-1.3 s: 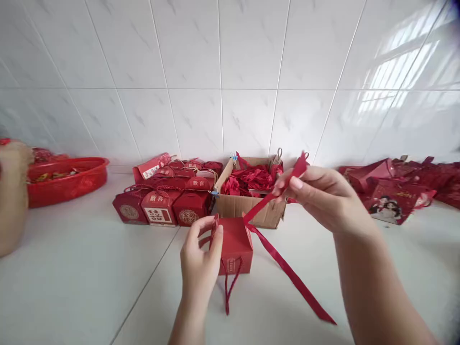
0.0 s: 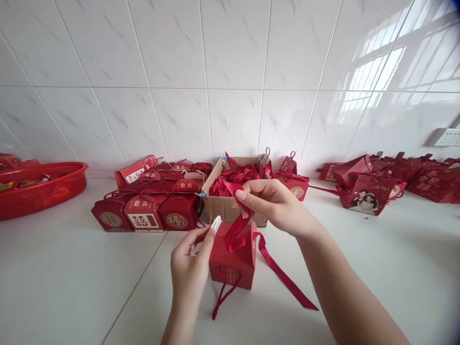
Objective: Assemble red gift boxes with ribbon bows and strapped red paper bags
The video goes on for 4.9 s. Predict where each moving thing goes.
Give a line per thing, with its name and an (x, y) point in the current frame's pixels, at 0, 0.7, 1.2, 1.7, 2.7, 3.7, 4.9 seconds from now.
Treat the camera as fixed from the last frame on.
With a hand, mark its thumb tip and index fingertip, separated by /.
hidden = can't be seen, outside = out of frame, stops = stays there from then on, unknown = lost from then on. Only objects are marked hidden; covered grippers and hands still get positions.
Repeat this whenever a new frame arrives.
red satin ribbon: (244, 233) (242, 236) (247, 246) (243, 248) (229, 234) (240, 232) (234, 235)
left hand: (215, 227)/(213, 227) (216, 228)/(214, 226) (208, 228)/(207, 222) (210, 229)/(210, 221) (153, 230)/(151, 239) (216, 230)/(217, 246) (206, 231)/(196, 237)
right hand: (236, 192)/(245, 214) (227, 195)/(239, 218) (220, 221)/(232, 229) (217, 227)/(229, 237) (230, 221)/(234, 228) (257, 239)/(254, 230) (254, 228)/(273, 232)

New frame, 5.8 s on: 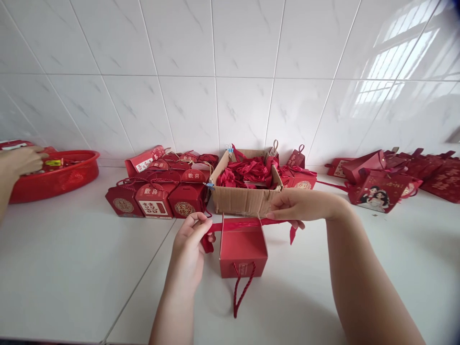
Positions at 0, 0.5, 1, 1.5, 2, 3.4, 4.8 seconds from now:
red gift box with cord handles: (243, 248) (243, 248) (242, 248) (244, 248) (243, 249) (251, 240) (253, 239)
red satin ribbon: (243, 223) (243, 223) (238, 225) (238, 226) (244, 223) (245, 213) (251, 213)
left hand: (214, 218)/(205, 222) (209, 222)/(195, 247) (167, 227)/(175, 224) (140, 223)/(153, 212) (218, 152)/(221, 147) (232, 144)/(229, 142) (234, 137)/(234, 153)
right hand: (267, 220)/(289, 219) (283, 217)/(310, 221) (304, 202)/(302, 201) (303, 198)/(291, 198) (283, 174)/(286, 193) (280, 160)/(280, 170) (299, 144)/(299, 160)

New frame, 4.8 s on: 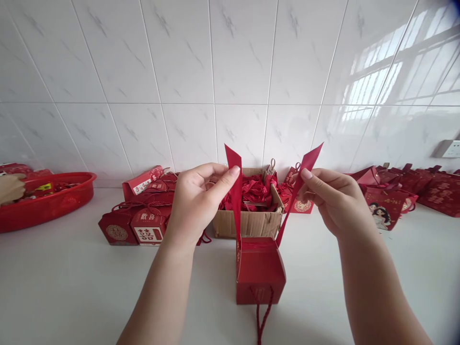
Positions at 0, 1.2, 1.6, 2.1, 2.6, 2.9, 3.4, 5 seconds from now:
red satin ribbon: (258, 247) (259, 245) (260, 244) (262, 243) (265, 199) (262, 193) (264, 193) (277, 202)
left hand: (239, 170)/(238, 184) (234, 168)/(231, 178) (240, 168)/(237, 178) (262, 178)/(257, 184) (278, 189)/(260, 182) (276, 186)/(262, 181) (278, 188)/(265, 189) unknown
right hand: (300, 173)/(301, 188) (306, 169)/(304, 180) (303, 169)/(294, 180) (287, 178)/(283, 179) (268, 195)/(263, 196) (271, 191)/(271, 200) (280, 183)/(273, 189) (280, 196)/(276, 206)

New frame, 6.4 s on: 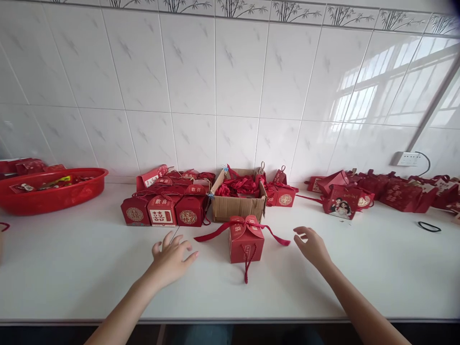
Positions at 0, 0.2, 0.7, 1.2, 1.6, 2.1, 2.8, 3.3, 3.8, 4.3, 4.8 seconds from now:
red satin ribbon: (245, 223) (245, 223) (246, 225) (247, 227) (247, 228) (248, 229) (250, 226) (250, 226) (251, 225) (243, 220) (249, 213)
left hand: (198, 251)/(194, 253) (218, 230)/(216, 228) (238, 227)/(229, 223) (241, 228)/(241, 232) (240, 229)/(228, 234) (236, 225)/(216, 229) (238, 226)/(219, 233) (238, 227)/(220, 233) (238, 227)/(220, 233) (242, 211)/(231, 222) (244, 193)/(250, 201)
right hand: (294, 236)/(292, 235) (279, 223)/(277, 226) (258, 225)/(263, 235) (259, 229)/(268, 237) (263, 227)/(275, 236) (267, 229)/(278, 237) (264, 220)/(262, 222) (250, 218)/(249, 218) (252, 219)/(252, 225) (249, 223)/(249, 227) (247, 220)/(247, 234)

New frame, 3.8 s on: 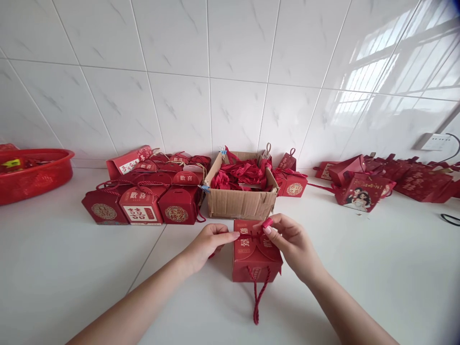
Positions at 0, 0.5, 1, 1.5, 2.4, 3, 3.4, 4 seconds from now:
red gift box with cord handles: (257, 252) (258, 256) (256, 257) (253, 257) (254, 256) (252, 254) (256, 268) (256, 271)
red satin ribbon: (261, 231) (251, 227) (259, 215) (256, 220) (254, 230) (254, 227) (251, 244) (248, 244)
left hand: (243, 234)/(218, 240) (254, 220)/(236, 239) (253, 189)/(260, 198) (253, 227)/(249, 229) (245, 226)/(250, 235) (249, 232)/(248, 232) (250, 233)/(250, 237) (248, 236)/(252, 239)
right hand: (265, 226)/(263, 232) (258, 229)/(258, 234) (257, 228)/(256, 245) (261, 225)/(266, 221) (255, 232)/(257, 248) (257, 225)/(251, 238) (273, 218)/(273, 229) (268, 235)/(257, 234)

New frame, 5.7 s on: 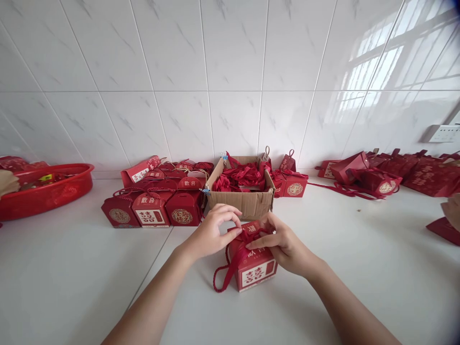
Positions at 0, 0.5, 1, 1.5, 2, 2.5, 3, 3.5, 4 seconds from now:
left hand: (240, 229)/(240, 230) (242, 231)/(243, 241) (241, 235)/(246, 238) (237, 231)/(238, 240) (238, 235)/(238, 244) (249, 238)/(237, 237) (255, 232)/(248, 235) (257, 236)/(233, 237) (256, 235)/(233, 238)
right hand: (267, 239)/(245, 251) (266, 239)/(246, 251) (267, 240)/(246, 252) (267, 239)/(246, 251) (265, 238)/(246, 251) (264, 237)/(247, 252) (262, 236)/(249, 253) (263, 231)/(266, 226) (263, 230)/(267, 220)

